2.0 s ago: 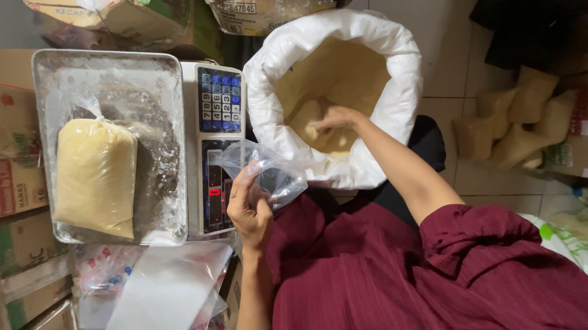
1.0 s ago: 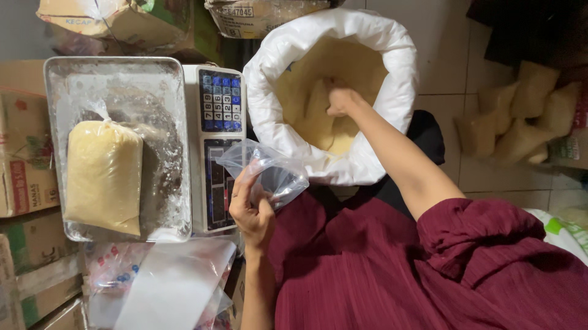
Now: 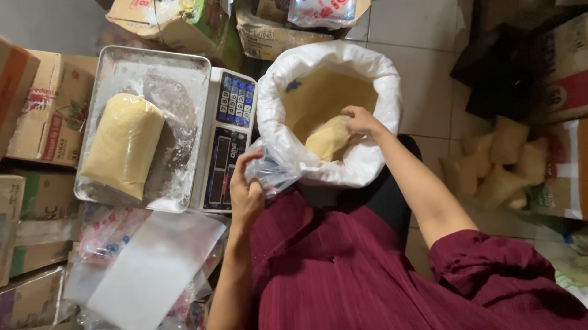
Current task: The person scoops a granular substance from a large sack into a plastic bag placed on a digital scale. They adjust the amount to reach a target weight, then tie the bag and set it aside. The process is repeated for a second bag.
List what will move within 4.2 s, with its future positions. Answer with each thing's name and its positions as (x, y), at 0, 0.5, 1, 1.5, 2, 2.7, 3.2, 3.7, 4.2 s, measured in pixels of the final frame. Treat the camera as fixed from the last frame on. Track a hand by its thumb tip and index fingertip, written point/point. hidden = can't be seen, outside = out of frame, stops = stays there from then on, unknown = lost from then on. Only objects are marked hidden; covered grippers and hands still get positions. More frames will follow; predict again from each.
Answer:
clear plastic bag: (274, 167) (305, 131) (316, 113) (317, 121) (329, 136) (322, 142) (297, 134) (293, 143) (297, 141)
clear plastic scoop cup: (330, 138) (347, 100) (358, 98) (353, 95) (348, 102) (328, 104) (338, 88) (332, 79) (331, 80)
left hand: (254, 183)/(260, 156) (294, 128)/(292, 112) (326, 115)/(329, 83) (333, 113)/(331, 80) (324, 118)/(328, 86) (314, 120)/(310, 88) (280, 142)/(271, 109) (280, 166)/(271, 136) (285, 170)/(276, 140)
right hand: (347, 127)/(338, 109) (371, 96)/(365, 79) (360, 89)/(387, 60) (341, 94)/(379, 55) (344, 94)/(360, 58) (316, 126)/(328, 73) (343, 105)/(356, 54) (326, 89)/(320, 71) (320, 89)/(319, 54)

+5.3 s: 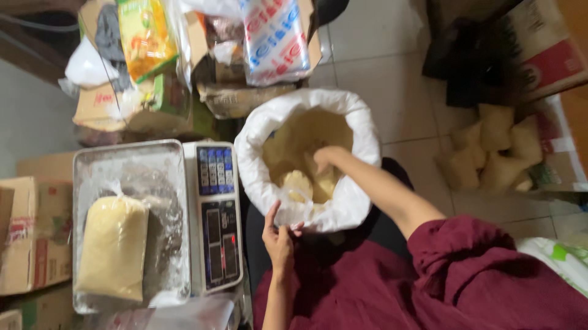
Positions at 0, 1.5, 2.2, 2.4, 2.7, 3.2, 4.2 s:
clear plastic bag: (296, 194) (304, 186) (302, 186) (301, 185) (302, 185) (298, 181) (308, 183)
clear plastic scoop cup: (320, 167) (320, 144) (315, 151) (312, 151) (312, 149) (331, 139) (319, 139)
left hand: (287, 226)/(279, 201) (296, 193)/(289, 159) (295, 189)/(287, 160) (294, 190)/(287, 160) (289, 192)/(283, 162) (286, 193)/(281, 164) (293, 174)/(286, 175)
right hand: (322, 177)/(313, 162) (343, 148)/(335, 126) (318, 168)/(316, 145) (315, 172)/(312, 146) (316, 169)/(314, 144) (339, 145)/(347, 117) (311, 179)/(323, 172)

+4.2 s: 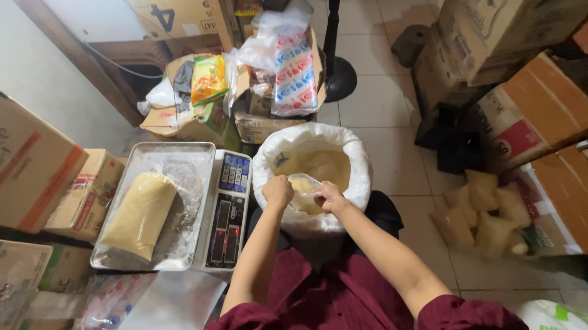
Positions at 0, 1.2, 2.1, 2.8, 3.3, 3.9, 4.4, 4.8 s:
clear plastic bag: (303, 192) (198, 165) (136, 207) (134, 202) (136, 208) stops
left hand: (291, 179)/(285, 181) (158, 146)/(163, 168) (85, 197)/(106, 212) (184, 208)/(116, 226) (196, 245)/(161, 252) (194, 280)/(179, 274) (186, 289)/(180, 281) (247, 230)/(243, 223)
right hand: (305, 184)/(315, 178) (211, 101)/(222, 88) (141, 155)/(143, 148) (184, 159)/(189, 157) (225, 247)/(221, 245) (225, 303)/(210, 289) (224, 278)/(219, 274) (260, 203)/(258, 200)

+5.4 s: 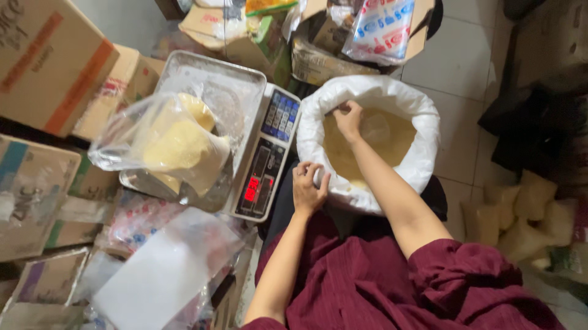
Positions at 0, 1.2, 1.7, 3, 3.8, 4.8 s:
blue plastic spoon: (333, 110) (341, 115) (339, 116) (339, 137) (352, 143) (316, 104)
left hand: (328, 175)/(321, 167) (309, 159)/(310, 161) (309, 161)/(309, 164) (307, 162)/(307, 165) (318, 175)/(316, 176) (249, 159)/(233, 148)
right hand: (329, 102)/(336, 100) (350, 121)/(351, 122) (345, 128)/(346, 111) (342, 135)/(337, 135) (364, 146)/(366, 148) (350, 112)/(348, 117)

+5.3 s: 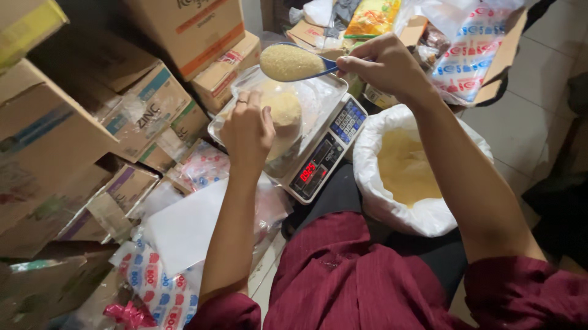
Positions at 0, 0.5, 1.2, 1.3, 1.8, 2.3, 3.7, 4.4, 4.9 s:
blue plastic spoon: (305, 64) (292, 77) (295, 70) (297, 69) (319, 78) (415, 118) (379, 171) (393, 161) (406, 155)
left hand: (267, 106)/(261, 95) (270, 109)/(271, 103) (271, 106)/(269, 91) (273, 108)/(271, 91) (276, 113)/(276, 101) (343, 169)/(343, 168) (328, 179)/(329, 178) (320, 182)/(321, 179) (286, 160)/(285, 157)
right hand: (342, 64)/(342, 68) (315, 70)/(323, 66) (324, 79)/(332, 78) (328, 77)/(334, 73) (350, 92)/(351, 93) (439, 126)/(444, 126) (383, 177)/(376, 173) (401, 169)/(400, 174) (421, 168)/(421, 174)

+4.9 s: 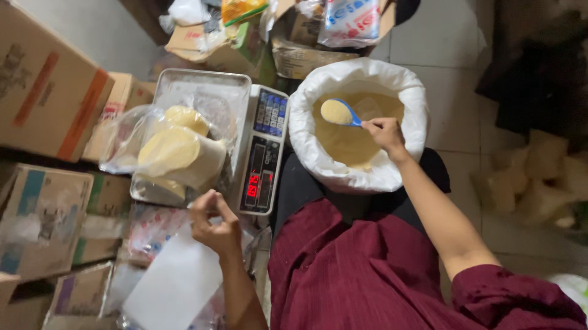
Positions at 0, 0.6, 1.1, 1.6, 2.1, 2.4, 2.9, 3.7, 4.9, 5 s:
blue plastic spoon: (345, 116) (245, 93) (157, 121) (164, 112) (172, 94) (166, 99) (155, 136) (173, 117) (366, 113) (365, 114)
left hand: (217, 193)/(213, 191) (135, 168)/(101, 166) (194, 157)/(139, 165) (198, 162)/(144, 165) (204, 166)/(152, 169) (203, 166)/(147, 169) (206, 162)/(129, 170) (202, 163)/(129, 171) (209, 183)/(162, 194) (209, 183)/(162, 194)
right hand: (363, 123)/(366, 127) (283, 88)/(286, 95) (176, 113)/(190, 106) (190, 101)/(201, 92) (212, 80)/(218, 79) (203, 85)/(210, 78) (177, 135)/(192, 128) (210, 107)/(215, 105) (388, 122)/(386, 116) (389, 125)/(384, 119)

